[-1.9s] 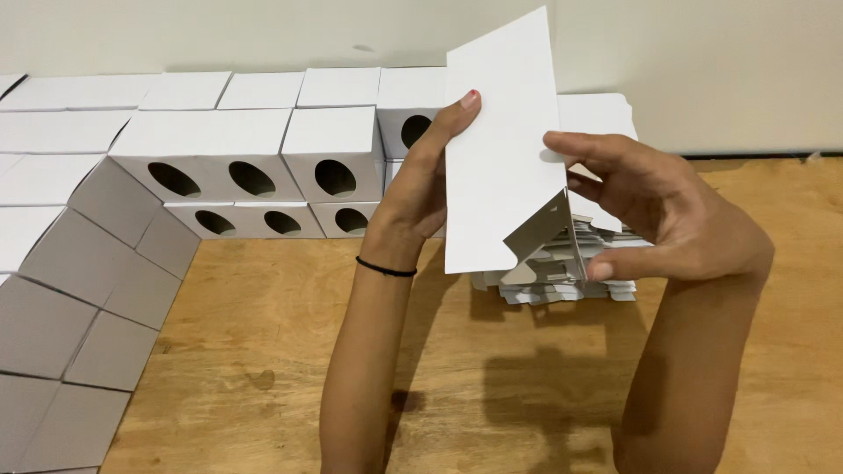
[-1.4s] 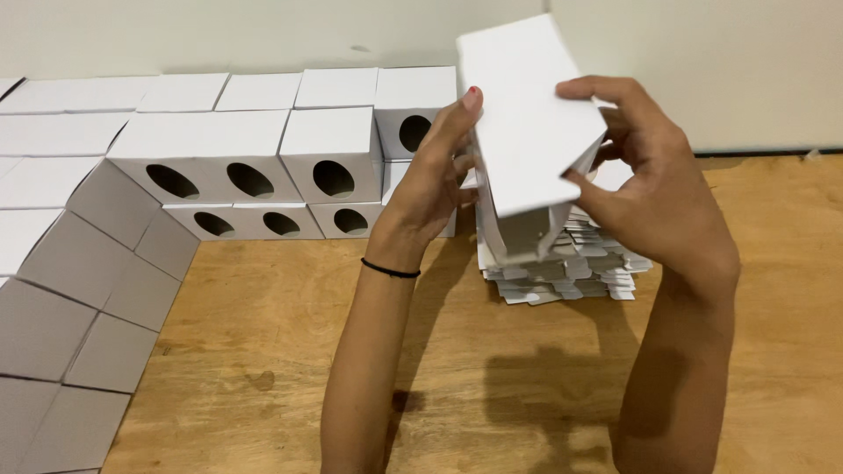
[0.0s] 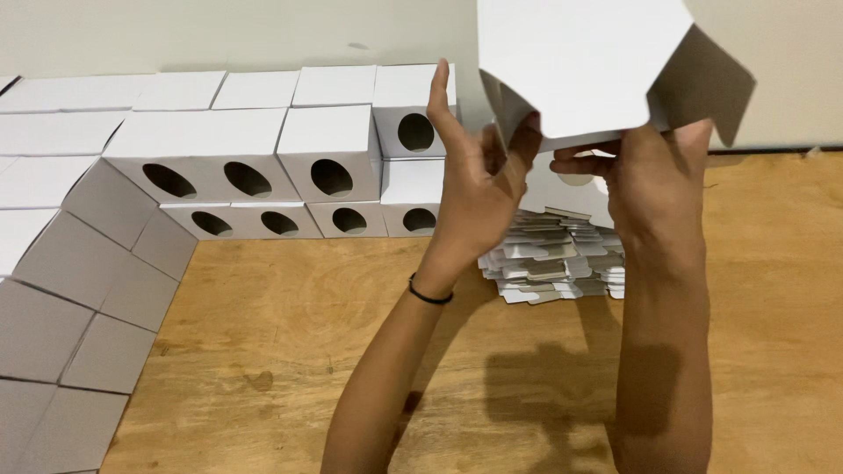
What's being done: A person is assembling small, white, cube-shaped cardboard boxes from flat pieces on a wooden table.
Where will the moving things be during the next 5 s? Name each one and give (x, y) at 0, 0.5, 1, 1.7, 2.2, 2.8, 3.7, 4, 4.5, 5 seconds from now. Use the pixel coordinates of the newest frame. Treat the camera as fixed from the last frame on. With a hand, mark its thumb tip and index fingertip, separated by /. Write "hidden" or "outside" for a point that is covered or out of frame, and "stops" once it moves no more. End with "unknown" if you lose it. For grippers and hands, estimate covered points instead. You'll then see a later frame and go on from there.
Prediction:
white cardboard box: (586, 72) (564, 78) (558, 67) (502, 64) (567, 80) (601, 91) (569, 146) (588, 164) (597, 160) (612, 165)
left hand: (520, 158)/(447, 72) (520, 142)/(458, 91) (480, 112)/(500, 185) (491, 111)/(508, 139) (543, 132)/(534, 151) (538, 208)/(539, 217) (586, 248)/(522, 79) (605, 263)/(566, 105) (595, 281)/(541, 100) (586, 252)/(605, 149)
right hand: (620, 81)/(595, 92) (553, 125)/(585, 116) (566, 112)/(547, 166) (583, 106)/(623, 70) (609, 106)/(652, 19) (671, 103)/(696, 30) (633, 131)/(700, 71) (628, 123)/(644, 82) (689, 130)/(657, 38) (707, 92)/(670, 134)

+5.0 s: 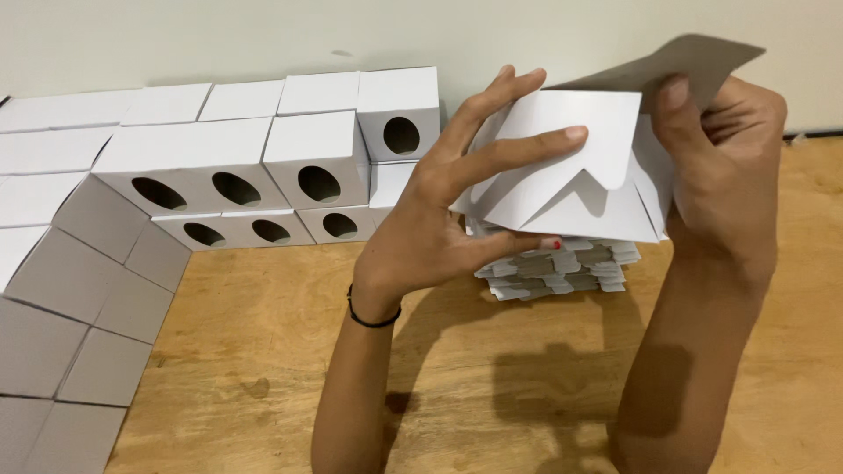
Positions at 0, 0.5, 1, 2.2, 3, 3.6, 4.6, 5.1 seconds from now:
white cardboard box: (580, 161) (580, 154) (554, 145) (579, 154) (566, 163) (564, 155) (501, 126) (497, 126)
left hand: (558, 246)/(567, 146) (525, 150)/(513, 88) (491, 142)/(482, 101) (512, 148)/(474, 187) (503, 147)/(456, 199) (479, 133)/(469, 160) (480, 127)/(477, 167) (480, 131)/(457, 179)
right hand: (667, 86)/(638, 128) (630, 83)/(662, 168) (564, 115)/(579, 146) (662, 62)/(668, 156) (607, 109)/(623, 169) (659, 64)/(639, 109) (539, 141)/(588, 134) (513, 165)/(551, 86)

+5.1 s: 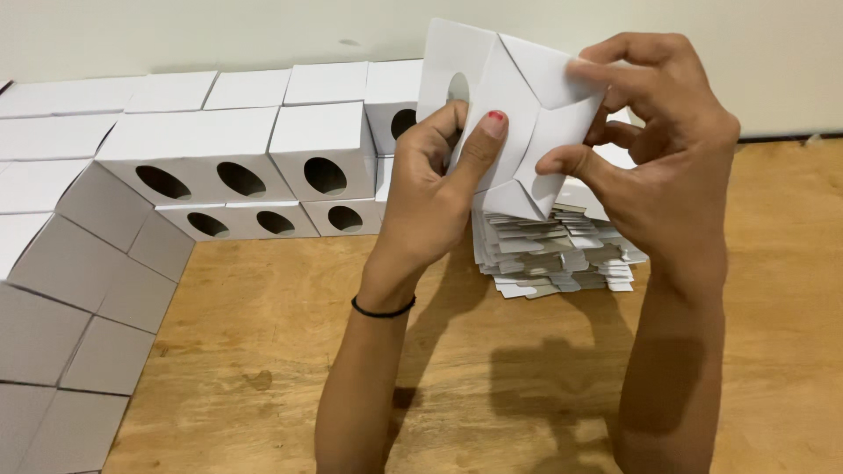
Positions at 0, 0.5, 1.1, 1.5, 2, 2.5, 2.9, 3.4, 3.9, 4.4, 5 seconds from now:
white cardboard box: (516, 118) (537, 117) (554, 109) (551, 118) (538, 96) (477, 90) (573, 81) (591, 69) (523, 68) (518, 80) (540, 90)
left hand: (499, 123)/(472, 172) (489, 120)/(494, 123) (562, 145)/(562, 142) (562, 154)/(561, 137) (554, 140)/(541, 125) (488, 111)/(486, 81) (568, 183)/(564, 153) (504, 119)/(474, 46) (530, 155)/(433, 50) (531, 121)/(497, 63) (555, 162)/(551, 77)
right hand: (530, 160)/(574, 78) (545, 159)/(582, 46) (622, 99)/outside (632, 82)/(596, 24) (607, 88)/(592, 164) (555, 122)/(566, 58) (717, 82)/(581, 88) (587, 130)/outside (565, 118)/(605, 38) (532, 97)/(566, 55) (572, 98)/(568, 103)

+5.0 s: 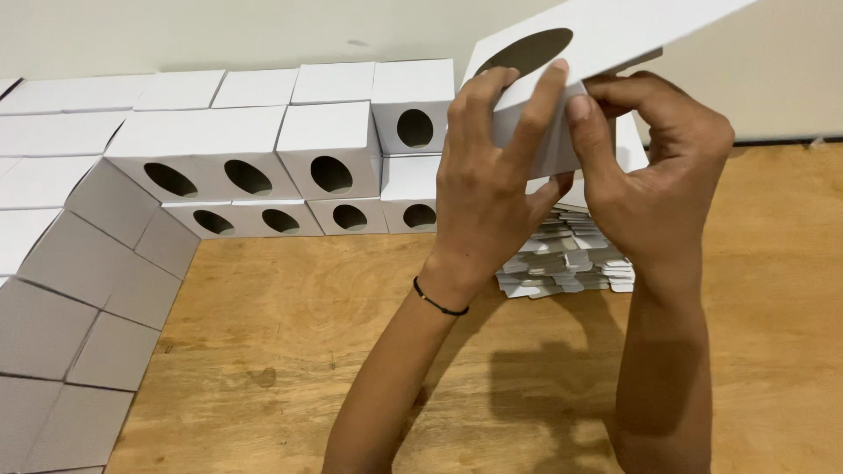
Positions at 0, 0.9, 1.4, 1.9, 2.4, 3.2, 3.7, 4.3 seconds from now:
white cardboard box: (547, 92) (543, 85) (551, 113) (572, 157) (582, 158) (541, 142) (529, 158) (545, 190)
left hand: (559, 163)/(557, 79) (560, 148)/(486, 56) (540, 192)/(510, 63) (539, 236)/(562, 105) (541, 238)/(572, 113) (497, 231)/(496, 119) (510, 247)/(476, 117) (499, 226)/(493, 114)
right hand: (579, 100)/(575, 104) (559, 112)/(592, 73) (630, 86)/(636, 69) (601, 131)/(612, 131) (645, 80)/(652, 82) (601, 127)/(636, 176) (585, 144)/(585, 109) (578, 227)/(600, 124)

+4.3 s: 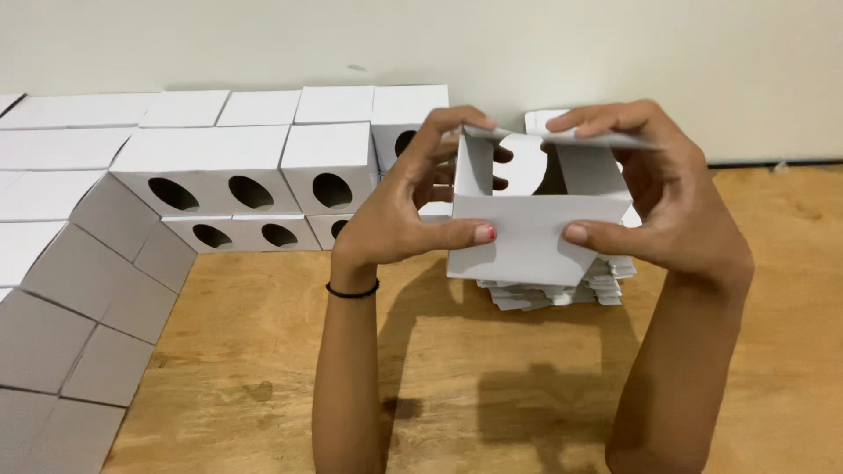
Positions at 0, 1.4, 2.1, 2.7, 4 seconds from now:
white cardboard box: (537, 204) (535, 257) (532, 223) (531, 181) (542, 191)
left hand: (497, 236)/(491, 138) (513, 245)/(547, 181) (465, 210)/(507, 166) (475, 163)/(476, 129) (524, 192)/(524, 154)
right hand: (566, 238)/(584, 147) (569, 210)/(539, 191) (596, 256)/(575, 178) (582, 233)/(568, 168) (555, 184)/(571, 145)

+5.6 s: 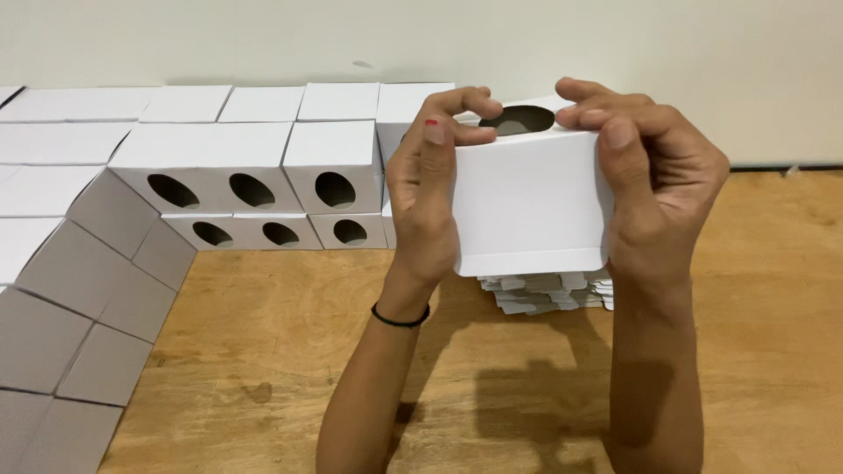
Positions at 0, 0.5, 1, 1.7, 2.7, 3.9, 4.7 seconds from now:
white cardboard box: (531, 192) (504, 199) (544, 188) (553, 174) (538, 177) (526, 186) (525, 197)
left hand: (435, 131)/(496, 151) (427, 106)/(467, 144) (497, 309)/(477, 84) (508, 231)/(518, 116) (483, 141)/(510, 146) (485, 139)/(496, 106) (512, 150)/(522, 133)
right hand: (614, 128)/(586, 132) (519, 286)/(503, 196) (581, 274)/(561, 170) (590, 208)/(577, 157) (568, 157)/(553, 141) (542, 173)/(548, 127) (564, 175)/(535, 163)

